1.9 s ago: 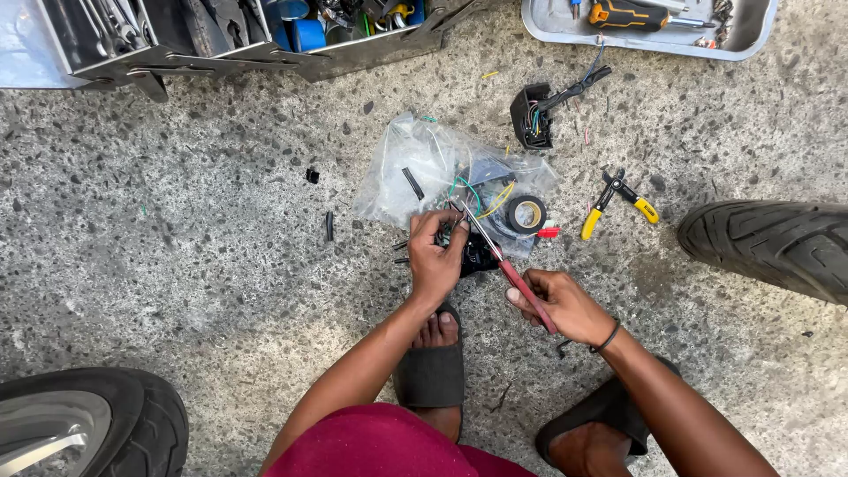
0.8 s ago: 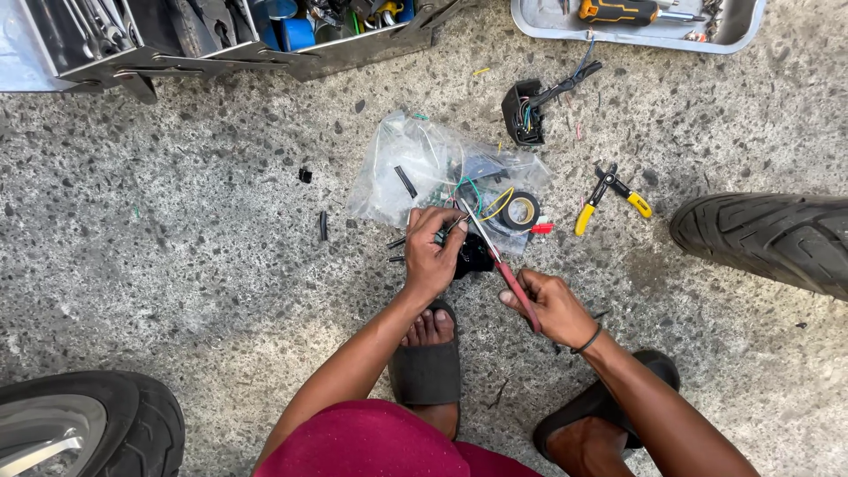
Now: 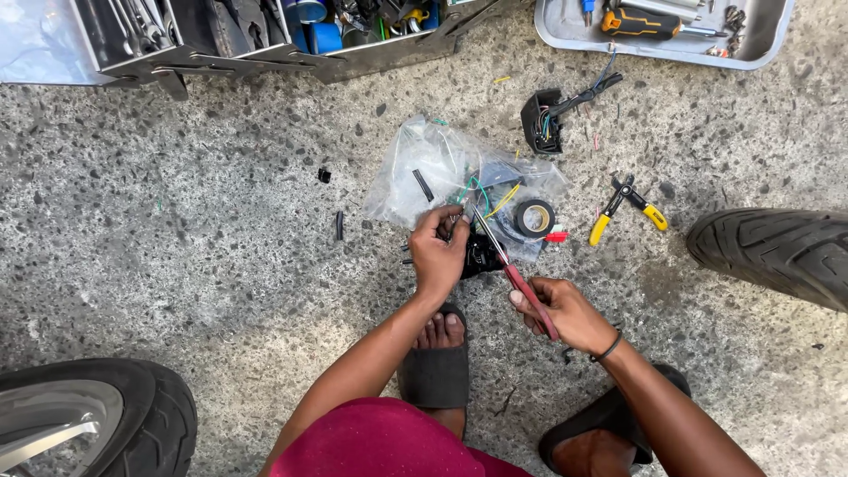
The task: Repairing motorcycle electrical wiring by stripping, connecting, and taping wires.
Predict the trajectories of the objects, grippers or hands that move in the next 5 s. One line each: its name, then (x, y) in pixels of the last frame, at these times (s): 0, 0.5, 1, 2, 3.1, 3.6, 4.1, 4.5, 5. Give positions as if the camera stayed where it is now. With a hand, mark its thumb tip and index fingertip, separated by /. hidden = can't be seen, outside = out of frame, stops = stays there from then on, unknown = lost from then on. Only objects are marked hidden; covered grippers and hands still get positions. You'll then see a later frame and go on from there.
right hand: (512, 299)/(523, 316) (507, 293)/(519, 309) (504, 293)/(518, 308) (515, 295)/(534, 309) (522, 281)/(542, 294) (521, 295)/(543, 304) (518, 290)/(535, 303) (510, 285)/(529, 299) (517, 281)/(534, 291)

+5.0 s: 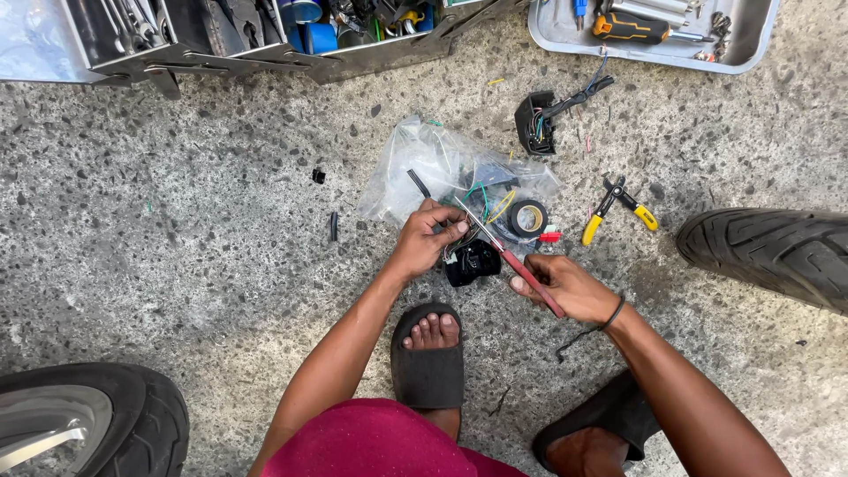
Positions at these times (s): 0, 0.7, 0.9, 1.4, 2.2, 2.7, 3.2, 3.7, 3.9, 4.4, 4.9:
red-handled scissors: (509, 257) (509, 256) (525, 255) (573, 273) (582, 270) stops
black switch housing with colored wires: (472, 262) (470, 264) (473, 263) (474, 259) (478, 258) (483, 256) (478, 256) (481, 260) (485, 261) (483, 264) (491, 274)
left hand: (466, 226)/(466, 221) (464, 231)/(465, 228) (463, 227)/(463, 221) (434, 221)/(434, 200) (449, 215)/(458, 200) (457, 214)/(467, 197) (452, 217)/(459, 204) (467, 219)/(477, 210) (474, 219)/(484, 209) (458, 230)/(461, 229) (470, 241)/(467, 238)
right hand: (512, 280)/(529, 290) (514, 288)/(539, 289) (528, 297)/(542, 295) (567, 326)/(595, 314) (484, 259)/(498, 250) (472, 246)/(484, 227) (485, 235)/(488, 229) (478, 231)/(478, 225) (476, 233)/(474, 224) (478, 229)/(477, 224) (485, 237)/(483, 234)

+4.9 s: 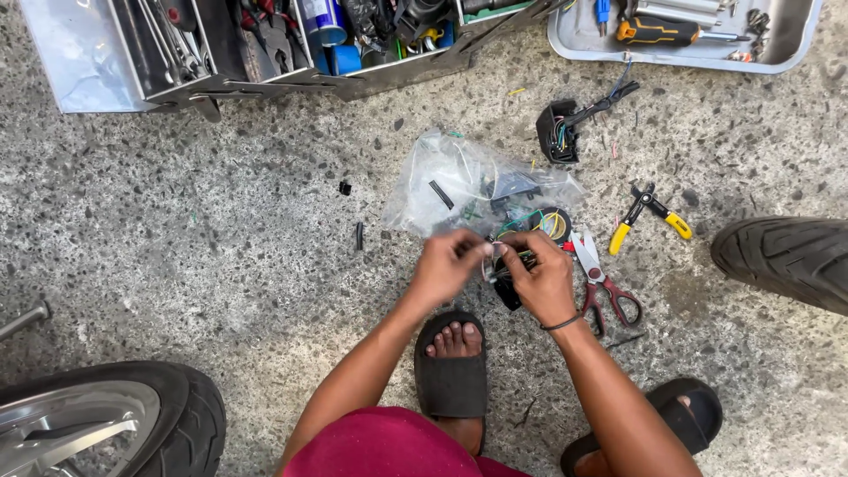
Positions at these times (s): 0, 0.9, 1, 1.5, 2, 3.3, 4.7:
black switch housing with colored wires: (509, 285) (515, 266) (510, 267) (504, 263) (512, 256) stops
small black cylindrical connector: hidden (474, 240) (476, 241) (472, 252) (468, 252) (489, 273) (505, 280)
left hand: (490, 250)/(486, 248) (476, 250)/(473, 229) (477, 252)/(476, 232) (479, 263)/(470, 247) (480, 263)/(454, 248) (475, 266)/(483, 268) (494, 290)/(493, 274)
right hand: (504, 247)/(502, 244) (541, 243)/(555, 211) (509, 252)/(502, 239) (489, 258)/(493, 253) (480, 265)/(481, 244) (489, 280)/(490, 262) (501, 294)/(504, 273)

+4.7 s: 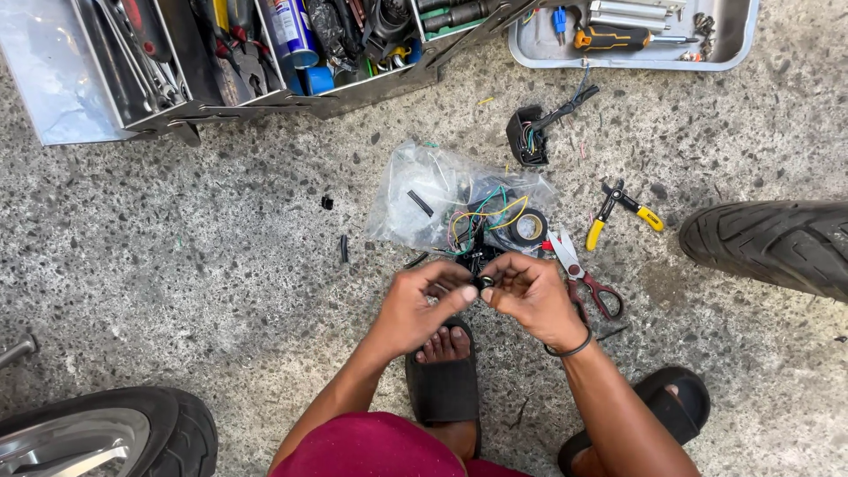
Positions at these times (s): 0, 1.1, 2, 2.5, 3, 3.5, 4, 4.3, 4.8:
black switch housing with colored wires: (480, 261) (480, 261) (463, 270) (469, 270) (476, 280) (487, 282) stops
small black cylindrical connector: (484, 282) (485, 317) hidden hidden hidden hidden hidden hidden hidden
left hand: (472, 292)/(471, 277) (464, 321)/(476, 323) (459, 243)/(453, 236) (459, 248)/(460, 239) (460, 257)/(461, 250) (458, 252)/(468, 252) (459, 256)/(463, 248) (459, 265)/(458, 241) (467, 257)/(459, 247)
right hand: (481, 296)/(484, 275) (489, 312)/(477, 311) (461, 225)/(463, 209) (487, 243)/(490, 236) (471, 254)/(472, 246) (476, 245)/(473, 240) (472, 253)/(471, 250) (470, 262)/(470, 258) (477, 257)/(478, 254)

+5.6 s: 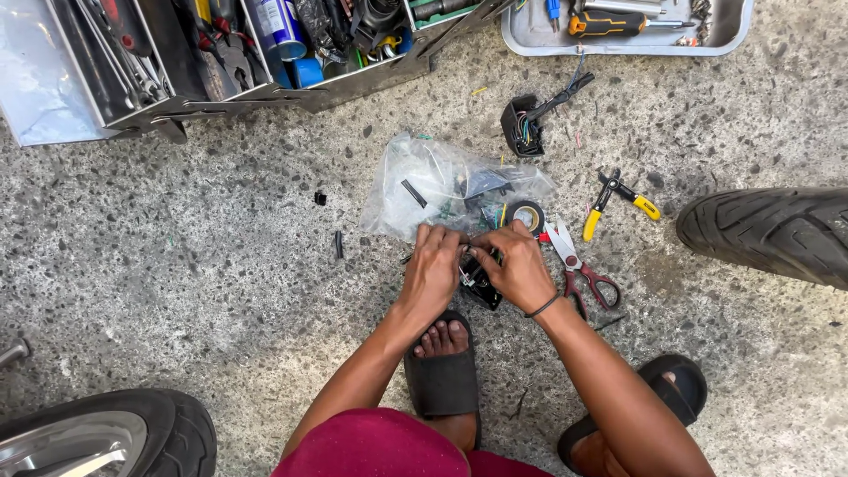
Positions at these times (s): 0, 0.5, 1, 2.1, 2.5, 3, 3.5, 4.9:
left hand: (452, 248)/(466, 244) (463, 259)/(466, 237) (465, 256)/(460, 239) (466, 263)/(465, 236) (457, 261)/(462, 251) (466, 268)/(462, 248) (460, 264)/(461, 256) (461, 259)/(462, 251)

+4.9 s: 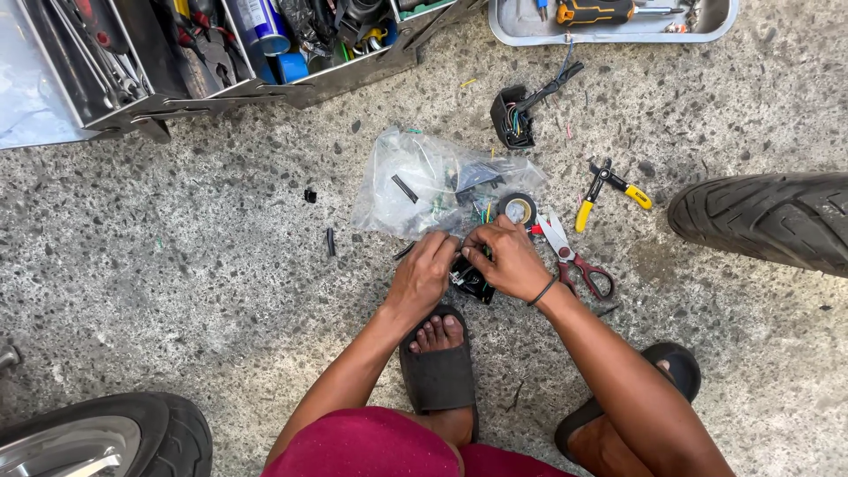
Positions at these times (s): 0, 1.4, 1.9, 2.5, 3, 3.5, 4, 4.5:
black switch housing with colored wires: (472, 280) (473, 285) (469, 287) (463, 290) (454, 293) stops
left hand: (455, 254)/(456, 246) (454, 267)/(456, 243) (459, 265)/(459, 253) (452, 264)/(454, 262) (445, 263)/(450, 249) (449, 275)/(447, 258) (446, 265)/(450, 265) (448, 265)/(446, 245)
right hand: (470, 253)/(471, 252) (468, 258)/(470, 258) (469, 263)/(471, 262) (458, 248)/(464, 259) (454, 272)/(457, 260) (462, 267)/(461, 262) (460, 254)/(464, 266) (462, 262)/(458, 255)

